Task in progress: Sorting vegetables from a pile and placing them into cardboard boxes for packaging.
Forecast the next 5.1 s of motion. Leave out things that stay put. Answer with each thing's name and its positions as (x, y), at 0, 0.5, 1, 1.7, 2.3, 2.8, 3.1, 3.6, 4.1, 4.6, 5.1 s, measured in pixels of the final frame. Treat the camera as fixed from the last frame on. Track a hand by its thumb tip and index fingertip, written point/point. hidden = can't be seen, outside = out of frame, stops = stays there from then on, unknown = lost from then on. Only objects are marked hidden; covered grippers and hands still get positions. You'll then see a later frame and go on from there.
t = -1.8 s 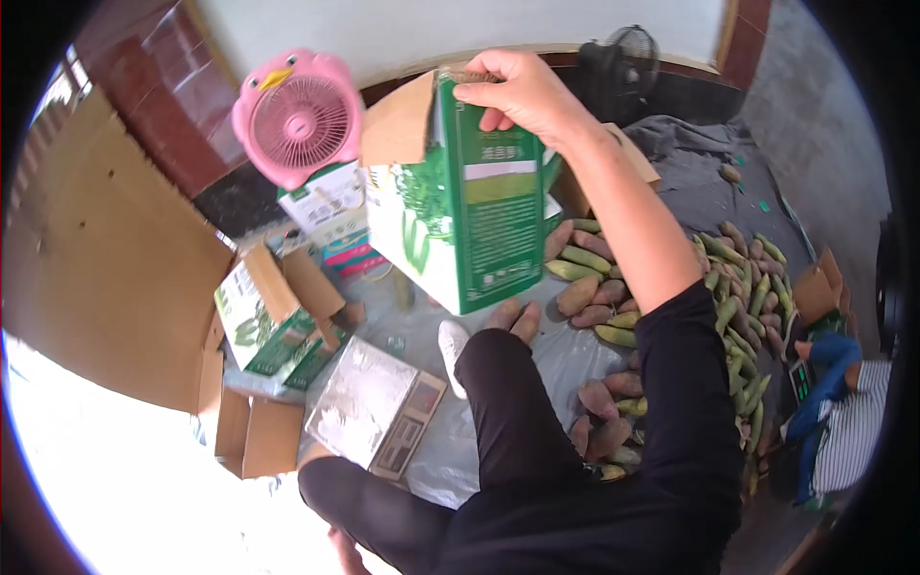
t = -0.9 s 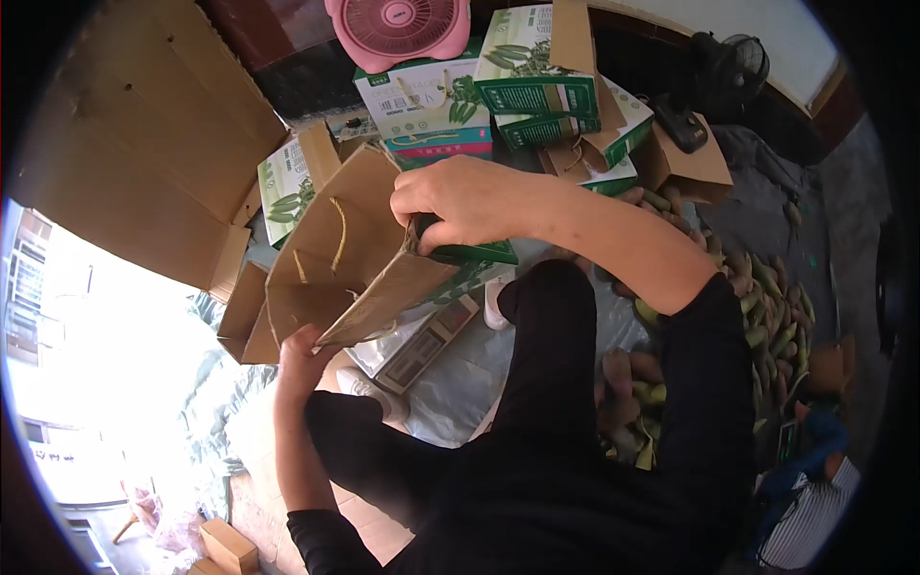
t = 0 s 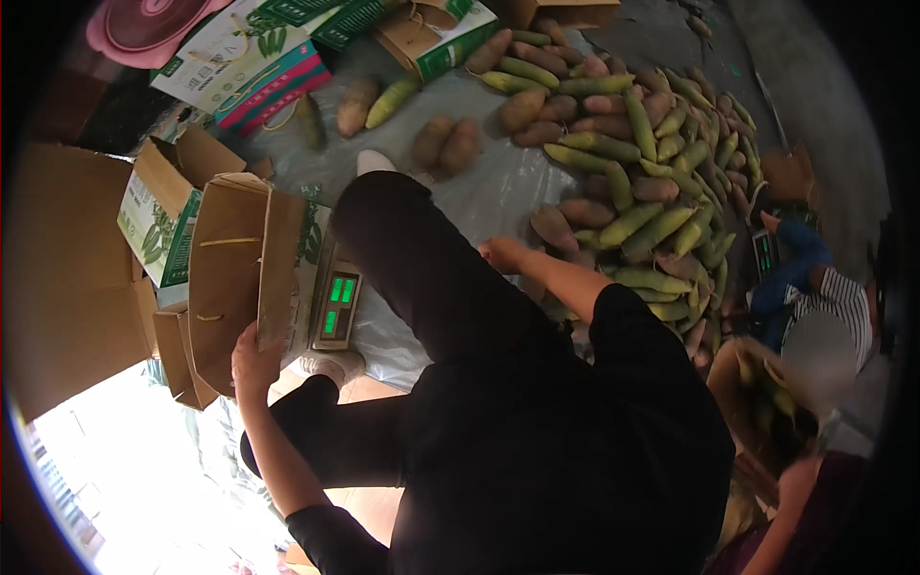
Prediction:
green and white cardboard gift box: (259, 280) (241, 294) (248, 286) (249, 284) (247, 286) (248, 286) (251, 279) (250, 278) (249, 282) (254, 289) (257, 285)
large purple radish: hidden (573, 266) (573, 266) (584, 259) (593, 254) (587, 256) (540, 219) (220, 210) hidden hidden hidden
left hand: (279, 341)/(265, 324) (257, 377)/(241, 356) (264, 370)/(249, 353) (261, 369)/(250, 350) (265, 371)/(256, 355) (268, 367)/(264, 364) (272, 362)/(269, 358) (276, 360)/(273, 353) (277, 364)/(275, 359) (271, 370)/(267, 364) (272, 370)/(266, 362)
right hand: (485, 263)/(484, 264) (501, 273)/(502, 271) (495, 274)/(493, 271) (576, 249)/(578, 242) (593, 268)/(610, 249) (585, 258)/(600, 256) (550, 215)/(554, 204) (277, 189)/(257, 146) (273, 293)/(261, 277) (245, 205)/(231, 192) (542, 203)/(545, 190)

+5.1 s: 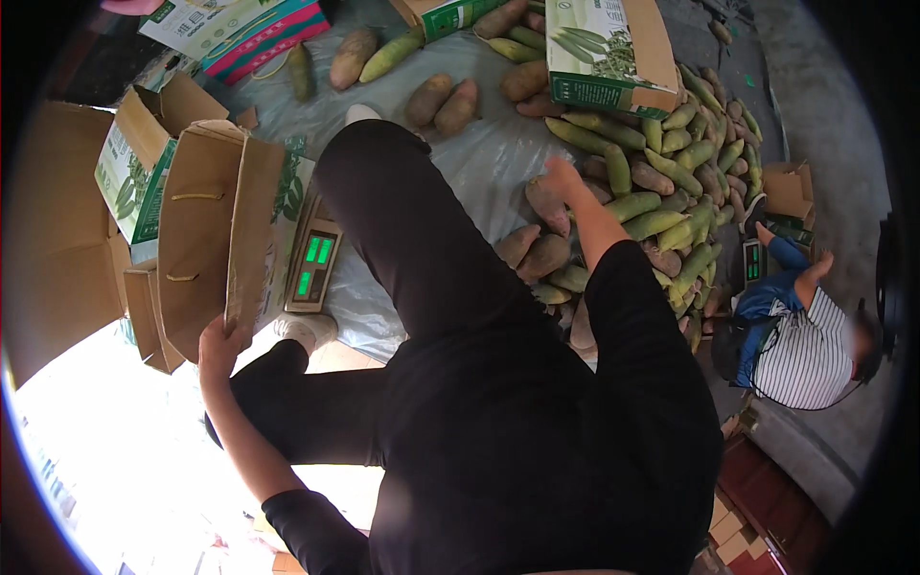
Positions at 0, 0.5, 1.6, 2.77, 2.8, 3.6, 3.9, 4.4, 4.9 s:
purple radish: (546, 204) (535, 200) (515, 219) (174, 274) (183, 277) hidden hidden hidden hidden
right hand: (541, 177)/(546, 165) (543, 213)/(543, 189) (532, 233)/(529, 205) (207, 248)/(178, 225) (214, 255)/(186, 235) (310, 110)/(295, 83) (548, 179)/(549, 173) (533, 249)/(529, 237) (502, 258)/(497, 254)

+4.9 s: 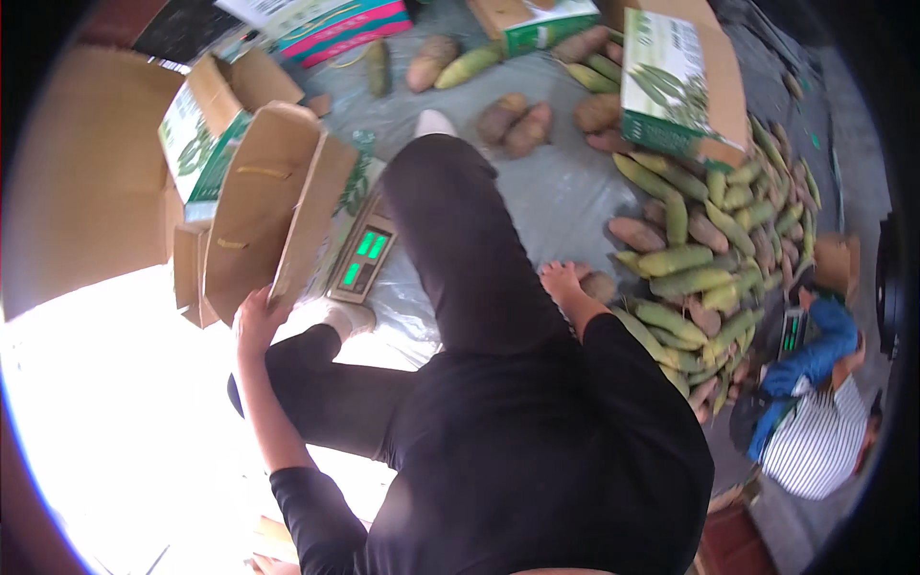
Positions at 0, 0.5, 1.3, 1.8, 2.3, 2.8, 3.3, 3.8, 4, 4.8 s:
green and white cardboard gift box: (283, 216) (272, 219) (253, 238) (268, 222) (285, 220) (279, 222) (289, 215) (282, 209) (268, 223) (261, 240)
purple radish: (572, 275) (564, 202) (218, 250) hidden hidden hidden hidden hidden hidden hidden
purple radish: (597, 287) (597, 287) (597, 287) (597, 287) (597, 287) (597, 287) (575, 280) (561, 257) (555, 242) (217, 179)
left hand: (284, 311)/(275, 292) (286, 306)/(280, 295) (287, 318)/(281, 311) (282, 323)/(278, 312) (272, 311)/(270, 304) (264, 299)/(261, 298) (265, 293)/(263, 294) (278, 300)/(277, 298) (284, 311)/(280, 304) (284, 321)/(284, 309)
right hand: (545, 285)/(541, 281) (558, 220)/(569, 185) (256, 242)/(217, 225) (272, 266)/(261, 249) (421, 111)/(413, 89) (602, 268)/(615, 259) (581, 267)/(607, 265) (553, 267)/(573, 254) (551, 255)/(574, 230) (244, 190)/(196, 156)

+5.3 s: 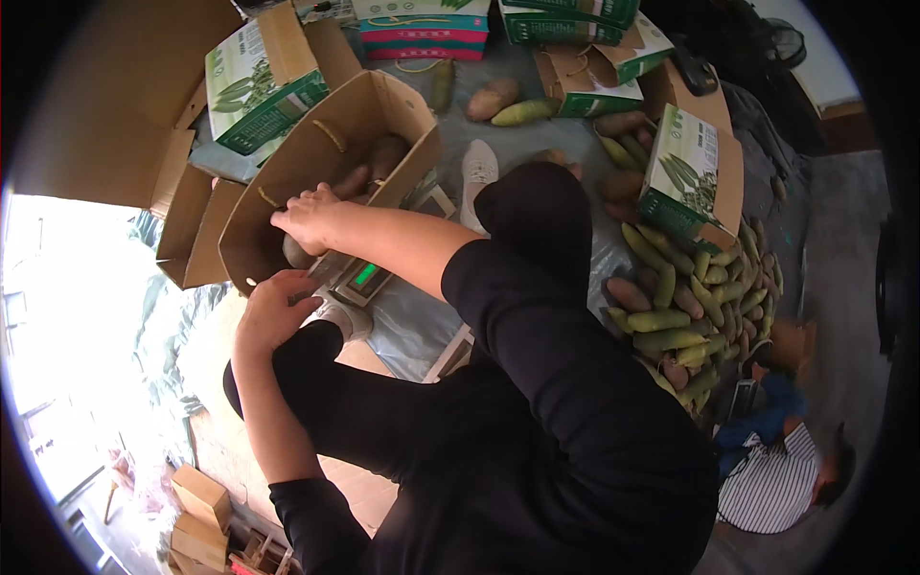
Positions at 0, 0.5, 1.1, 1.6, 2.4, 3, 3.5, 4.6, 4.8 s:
green and white cardboard gift box: (331, 184) (340, 187) (349, 188) (347, 173) (327, 180) (321, 188) (326, 190) (334, 196) (334, 196)
purple radish: (300, 244) (309, 212) stops
purple radish: (561, 185) (561, 185) (561, 185) (558, 187) (528, 136) (478, 67) (359, 182) hidden hidden
left hand: (316, 305)/(314, 284) (304, 297)/(304, 285) (282, 271)/(278, 275) (293, 266)/(291, 270) (319, 275)/(317, 268) (314, 280)/(310, 263) (302, 283)/(303, 273) (274, 255)/(272, 241) (272, 258)/(270, 246)
right hand: (313, 246)/(286, 223) (452, 100)/(439, 72) (566, 218)/(566, 221) (553, 188)/(564, 200) (565, 220)/(559, 223) (504, 96)/(503, 48) (378, 159)/(346, 123) (599, 360)/(599, 352) (605, 370)/(604, 360)

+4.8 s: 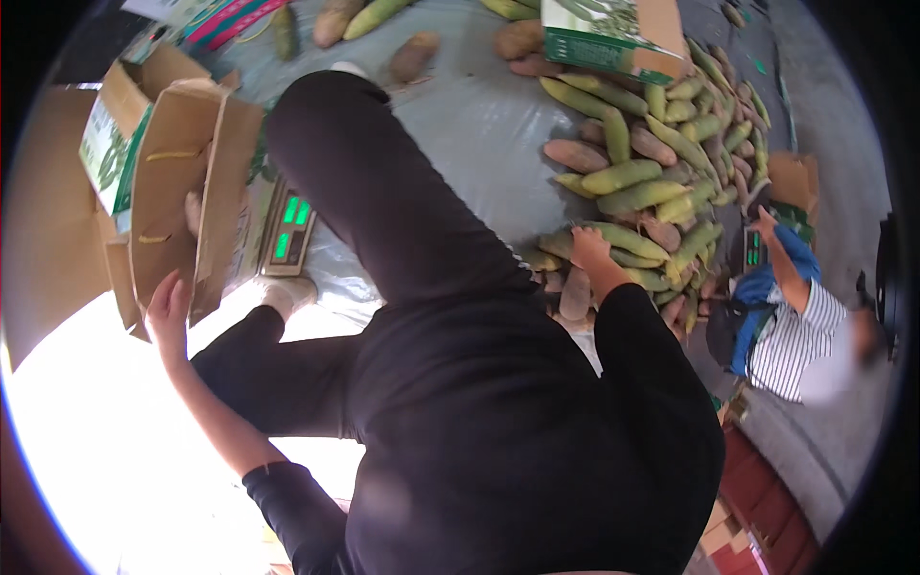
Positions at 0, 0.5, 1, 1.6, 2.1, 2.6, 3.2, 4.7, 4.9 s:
green radish: (559, 244) (560, 246) (499, 111) (155, 221) (204, 217) stops
green radish: (628, 240) (628, 240) (628, 240) (628, 240) (628, 240) (628, 240) (628, 240) (628, 240) (623, 208)
right hand: (582, 248)/(578, 236) (573, 251)/(573, 234) (493, 121)/(495, 91) (161, 218)/(139, 218) (180, 217)/(160, 198) (486, 133)/(485, 125) (515, 228)/(516, 222) (655, 184)/(655, 193) (650, 181)/(649, 193)

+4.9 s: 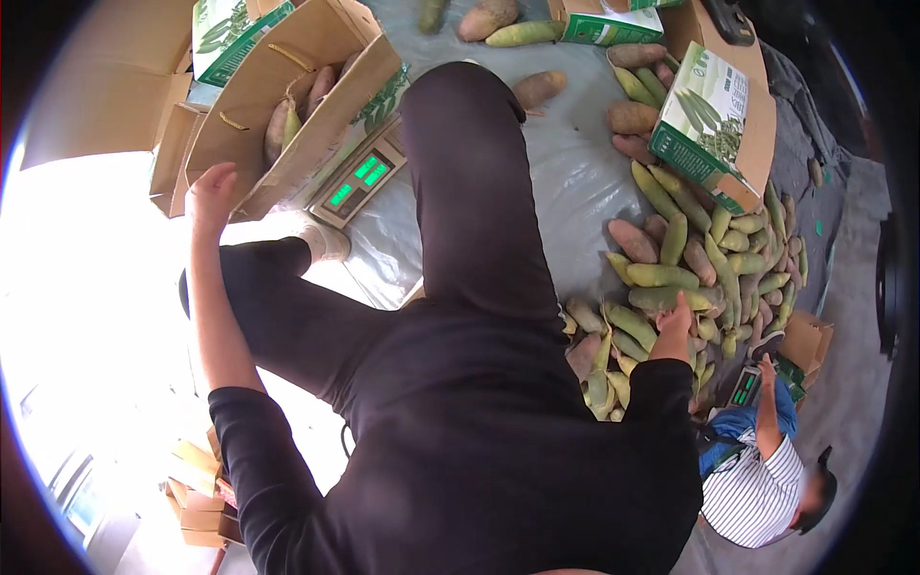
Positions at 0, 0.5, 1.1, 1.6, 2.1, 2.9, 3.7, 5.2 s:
green radish: (670, 299) (656, 302) (569, 56) (289, 53) (318, 99) stops
left hand: (230, 175)/(230, 164) (233, 176)/(232, 165) (238, 180)/(237, 169) (234, 181)/(232, 170) (231, 183)/(231, 171) (223, 176)/(222, 164) (201, 183)/(174, 171) (216, 192)/(218, 188)
right hand: (680, 288)/(675, 297) (647, 279)/(668, 280) (588, 72)/(607, 46) (289, 44)/outside (376, 17)/(382, 7) (377, 21)/(383, 10) (365, 33)/(372, 23) (361, 1)/outside

